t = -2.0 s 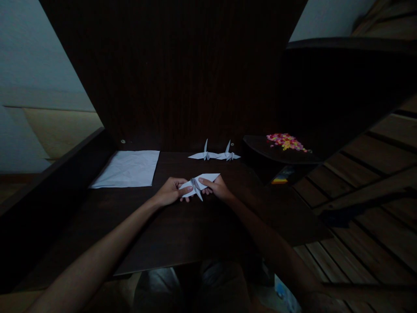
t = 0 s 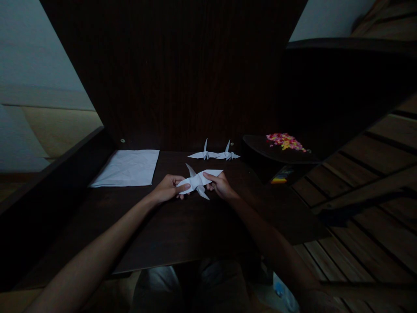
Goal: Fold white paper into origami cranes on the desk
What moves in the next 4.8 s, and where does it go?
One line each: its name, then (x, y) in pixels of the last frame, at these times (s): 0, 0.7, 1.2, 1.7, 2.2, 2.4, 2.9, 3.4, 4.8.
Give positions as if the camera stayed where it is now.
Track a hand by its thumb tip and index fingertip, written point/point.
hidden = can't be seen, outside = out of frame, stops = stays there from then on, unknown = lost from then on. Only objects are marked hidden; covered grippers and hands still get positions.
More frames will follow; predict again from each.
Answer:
white origami crane: (197, 182) (197, 180) (197, 179) (196, 181) (197, 183) (196, 183) (196, 183) (189, 171) (193, 181)
left hand: (193, 188)/(189, 191) (192, 185)/(189, 188) (192, 185)/(190, 188) (193, 185)/(192, 188) (193, 189)/(191, 191) (193, 189)/(191, 191) (194, 187)/(193, 190) (189, 176)/(188, 177) (176, 179)/(181, 168)
right hand: (204, 174)/(205, 179) (204, 172)/(205, 178) (202, 173)/(201, 175) (200, 175)/(199, 175) (201, 176)/(202, 178) (201, 176)/(201, 178) (199, 174)/(200, 179) (210, 170)/(208, 170) (200, 180)/(197, 180)

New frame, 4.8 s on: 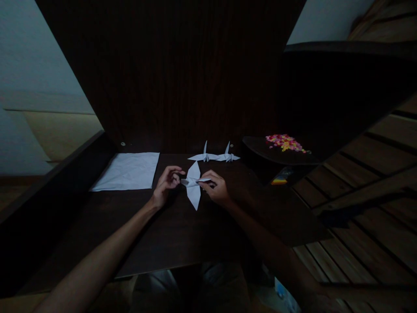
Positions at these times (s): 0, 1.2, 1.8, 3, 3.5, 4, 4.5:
left hand: (176, 182)/(181, 171) (189, 183)/(185, 187) (185, 178)/(182, 179) stops
right hand: (200, 183)/(198, 183) (195, 187)/(196, 192) (197, 183)/(197, 187) stops

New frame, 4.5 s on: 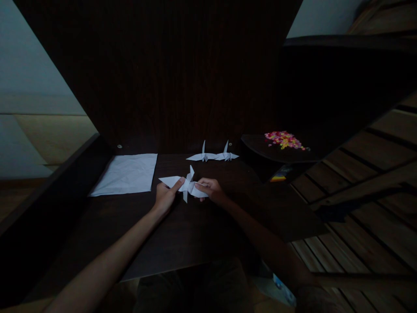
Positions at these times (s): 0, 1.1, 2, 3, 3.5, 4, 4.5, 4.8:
white origami crane: (186, 186) (190, 200) (189, 201) (196, 188) (193, 187) (192, 186) stops
left hand: (184, 180)/(181, 182) (192, 192)/(189, 193) (191, 190)/(188, 193) (191, 188)/(191, 182) (189, 186)/(189, 185) (187, 185)/(185, 186) stops
right hand: (195, 186)/(196, 190) (196, 199)/(196, 197) (195, 194)/(199, 196) (202, 184)/(204, 189) stops

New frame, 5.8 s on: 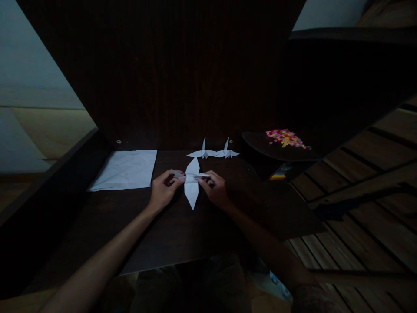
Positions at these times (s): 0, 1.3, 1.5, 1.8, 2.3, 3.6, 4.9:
white origami crane: (192, 181) (192, 181) (189, 181) (186, 182) (186, 185) (232, 163) (233, 164)
left hand: (184, 179)/(183, 175) (186, 181)/(184, 179) (182, 178)/(181, 181) (179, 177)/(179, 180) (182, 178)/(183, 181) (180, 176)/(183, 175) (150, 172)/(146, 173)
right hand: (200, 180)/(200, 181) (200, 179)/(201, 180) (201, 183)/(200, 181) (197, 187)/(198, 181) (197, 187)/(199, 188) (232, 167)/(232, 168) (226, 183)/(228, 187)

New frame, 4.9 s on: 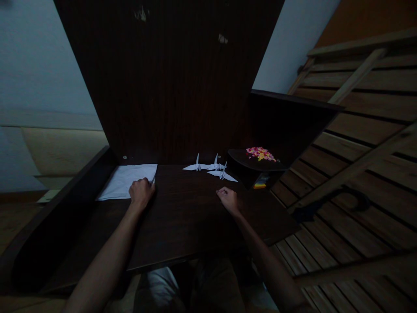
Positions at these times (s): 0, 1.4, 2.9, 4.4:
white square paper sheet: (130, 181) (184, 184) (189, 179) (189, 192)
left hand: (152, 183)/(147, 185) (171, 179)/(171, 177) (174, 188)/(171, 179) (163, 193)/(175, 188)
right hand: (217, 191)/(219, 195) (195, 180)/(194, 175) (203, 177)/(203, 174) (213, 177)/(209, 176)

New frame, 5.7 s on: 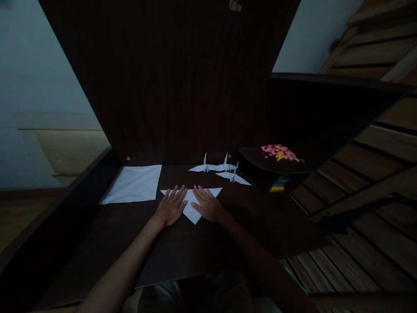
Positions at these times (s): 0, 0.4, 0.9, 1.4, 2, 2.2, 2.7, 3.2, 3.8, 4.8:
left hand: (186, 202)/(188, 190) (183, 201)/(184, 189) (189, 202)/(190, 192) (197, 213)/(191, 192) (192, 206)/(183, 189) (186, 201)/(180, 189) (189, 206)/(179, 187) (195, 213)/(193, 193) (195, 213)/(194, 194) (196, 215)/(196, 196)
right hand: (192, 204)/(192, 190) (205, 201)/(208, 188) (208, 201)/(211, 187) (195, 196)/(199, 184) (194, 200)/(198, 187) (199, 198)/(202, 186) (207, 198)/(212, 184) (207, 200)/(214, 184) (214, 198)/(214, 185) (212, 195)/(206, 185)

